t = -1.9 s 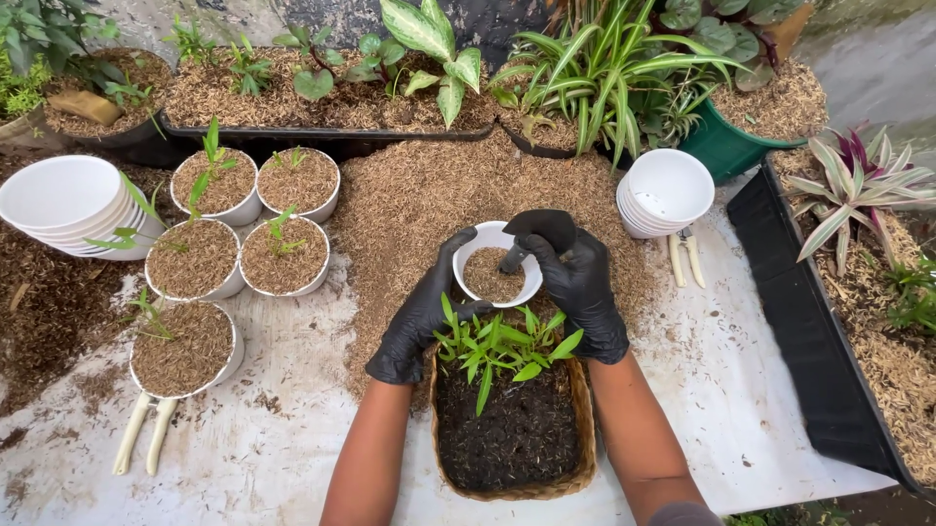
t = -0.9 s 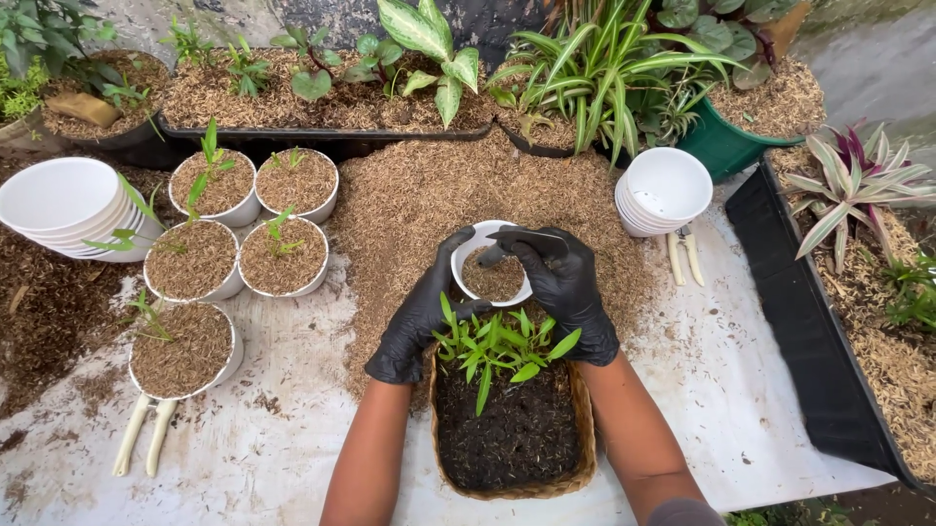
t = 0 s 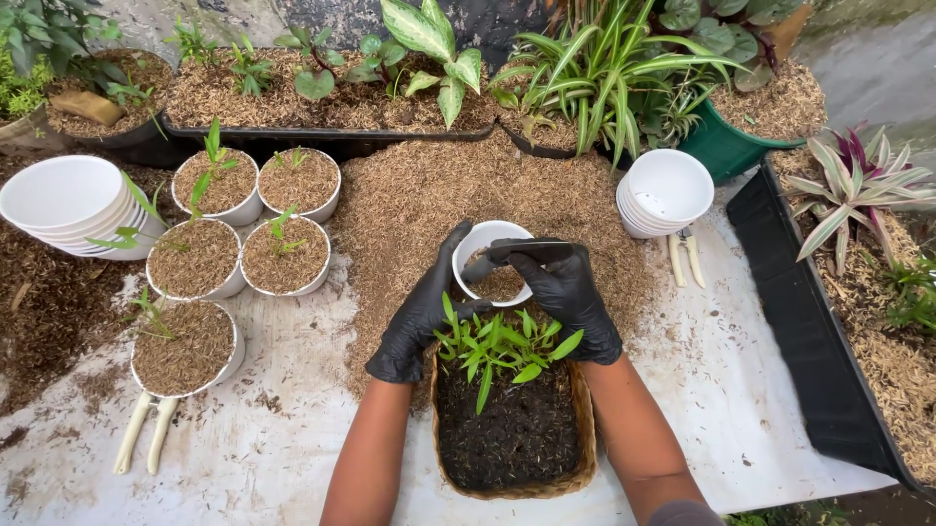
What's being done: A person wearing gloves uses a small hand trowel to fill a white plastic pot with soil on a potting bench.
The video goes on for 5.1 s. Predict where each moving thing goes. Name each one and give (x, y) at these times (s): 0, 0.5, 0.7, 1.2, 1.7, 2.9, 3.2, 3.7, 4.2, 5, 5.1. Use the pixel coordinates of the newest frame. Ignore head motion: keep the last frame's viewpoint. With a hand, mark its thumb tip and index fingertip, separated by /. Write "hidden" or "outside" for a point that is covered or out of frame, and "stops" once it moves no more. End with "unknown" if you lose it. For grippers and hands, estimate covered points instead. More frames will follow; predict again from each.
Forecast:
small black hand trowel: (515, 253) (522, 250) (524, 248) (518, 262) (537, 244) (540, 238) (546, 234) (545, 233) (533, 237) stops
right hand: (499, 253)/(495, 246) (517, 246)/(512, 239) (515, 245)/(511, 236) (503, 256)/(498, 248) (530, 239)/(526, 233) (525, 230)/(525, 223) (539, 225)/(528, 219) (529, 226)/(525, 220) (526, 231)/(522, 232) (514, 229)/(510, 226) (518, 232)/(517, 230)

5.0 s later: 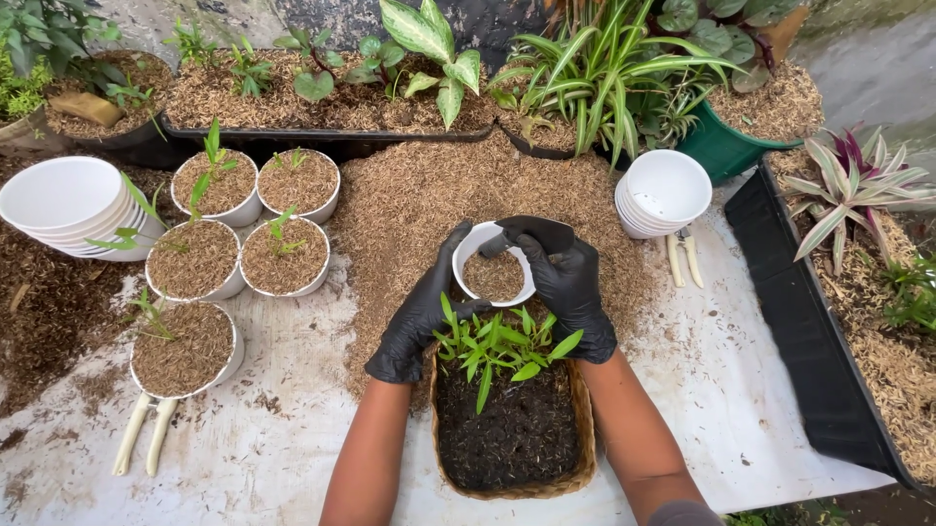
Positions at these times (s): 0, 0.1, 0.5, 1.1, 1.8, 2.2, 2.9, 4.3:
small black hand trowel: (525, 234) (526, 236) (512, 246) (524, 247) (540, 240) (525, 246) (533, 239) (688, 341)
right hand: (513, 229)/(510, 226) (517, 232)/(516, 230) (500, 245)/(497, 242) (527, 248)/(520, 246) (547, 237)/(542, 232) (516, 240)/(514, 232) (519, 233)/(511, 234) (715, 354)/(707, 351)

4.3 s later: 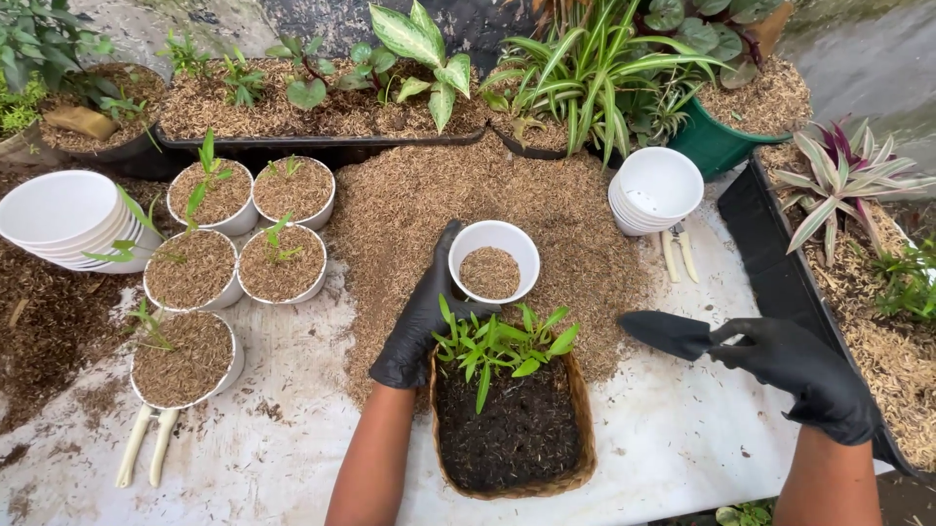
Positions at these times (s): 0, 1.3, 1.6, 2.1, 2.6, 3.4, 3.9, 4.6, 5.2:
small black hand trowel: (687, 339) (593, 248) (680, 317) (651, 318) (638, 292) (684, 332) (637, 320) (586, 263) (696, 335)
right hand: (714, 351)/(707, 349) (624, 274)/(626, 244) (707, 331)/(701, 326) (669, 332)/(664, 325) (660, 310)/(655, 299) (713, 345)/(704, 329) (652, 331)/(646, 322) (612, 280)/(612, 256) (725, 349)/(718, 338)

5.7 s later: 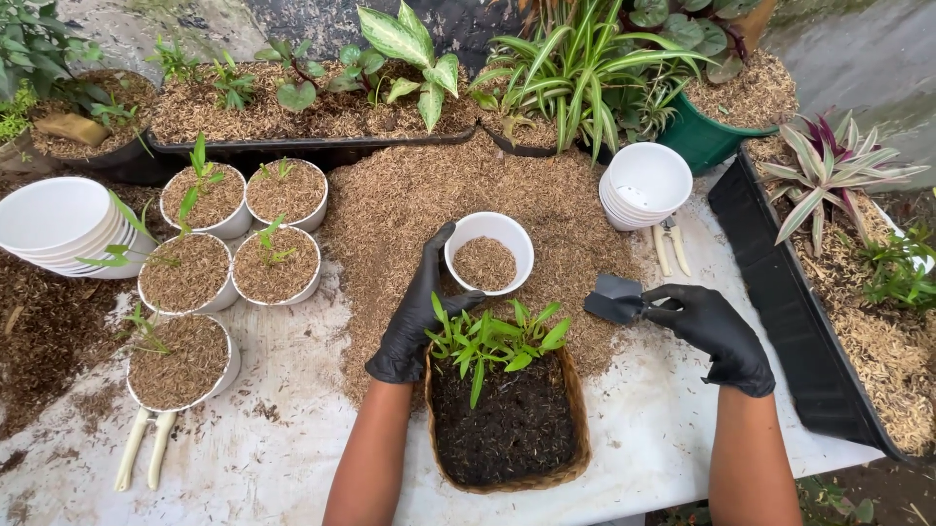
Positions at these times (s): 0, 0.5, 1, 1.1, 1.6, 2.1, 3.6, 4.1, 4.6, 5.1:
small black hand trowel: (626, 302) (596, 260) (632, 285) (653, 313) (619, 313) (618, 269) (632, 312) (634, 298) (564, 226) (552, 183)
right hand: (645, 312)/(638, 306) (632, 281)/(625, 263) (657, 298)/(654, 286) (679, 322)/(672, 313) (635, 320)/(633, 310) (653, 294)/(647, 268) (652, 323)/(649, 306) (658, 313)/(655, 294) (594, 248)/(591, 214) (527, 233)/(538, 202)

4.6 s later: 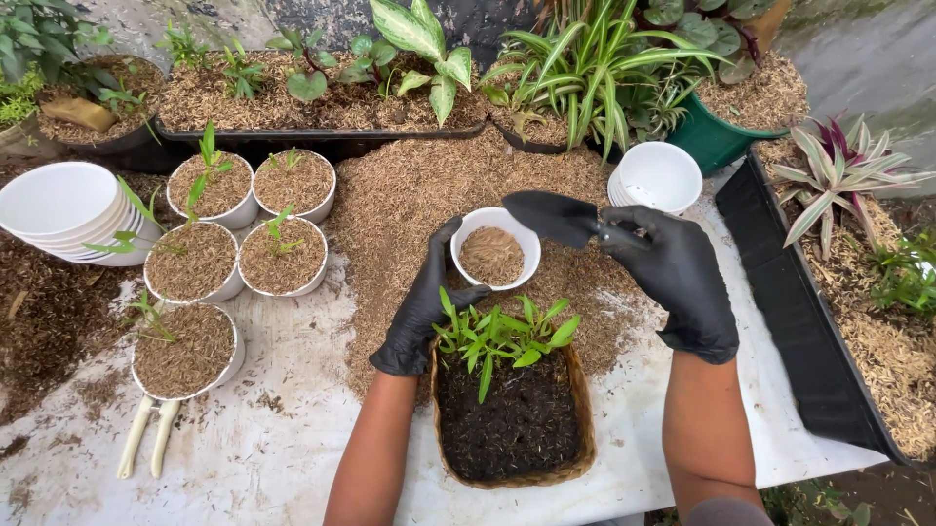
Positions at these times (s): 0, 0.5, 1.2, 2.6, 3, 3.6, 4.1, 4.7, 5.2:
small black hand trowel: (575, 222) (564, 179) (517, 219) (527, 213) (515, 226) (510, 237) (530, 226) (549, 220) (546, 213)
right hand: (605, 245)/(603, 211) (538, 228)/(549, 197) (489, 249)/(498, 229) (515, 211)/(511, 207) (500, 229)/(490, 225) (498, 241)/(487, 236) (529, 228)/(525, 227) (529, 216)/(529, 209) (531, 206)/(527, 200)

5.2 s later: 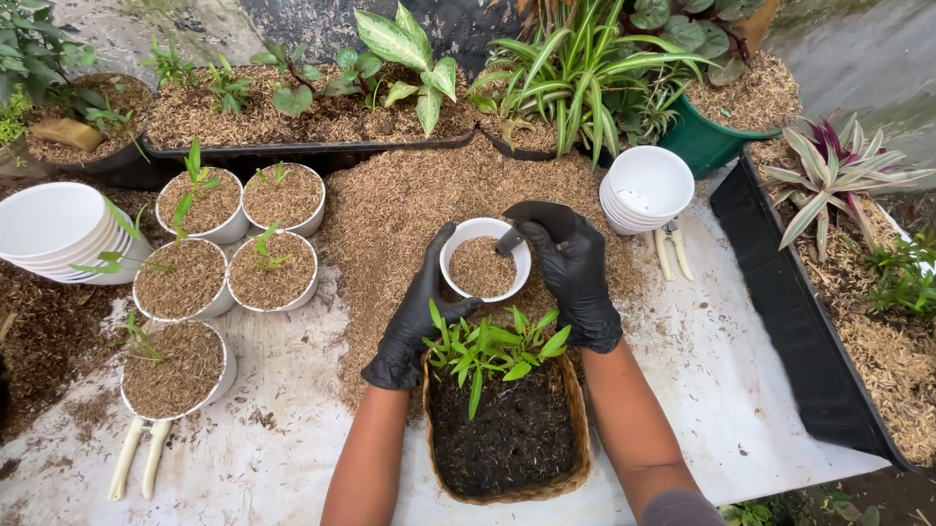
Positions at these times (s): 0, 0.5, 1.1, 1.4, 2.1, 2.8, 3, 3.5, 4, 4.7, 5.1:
small black hand trowel: (532, 225) (517, 234) (502, 247) (498, 243) (519, 224) (507, 232) (501, 239) (501, 248) (515, 243) (527, 233) (519, 236)
right hand: (517, 218)/(513, 212) (508, 227)/(504, 223) (493, 242)/(486, 239) (488, 245)/(486, 233) (519, 220)/(511, 212) (497, 230)/(490, 227) (491, 240)/(486, 234) (497, 248)/(489, 245) (507, 234)/(498, 228) (526, 232)/(520, 237) (518, 240)/(513, 245)

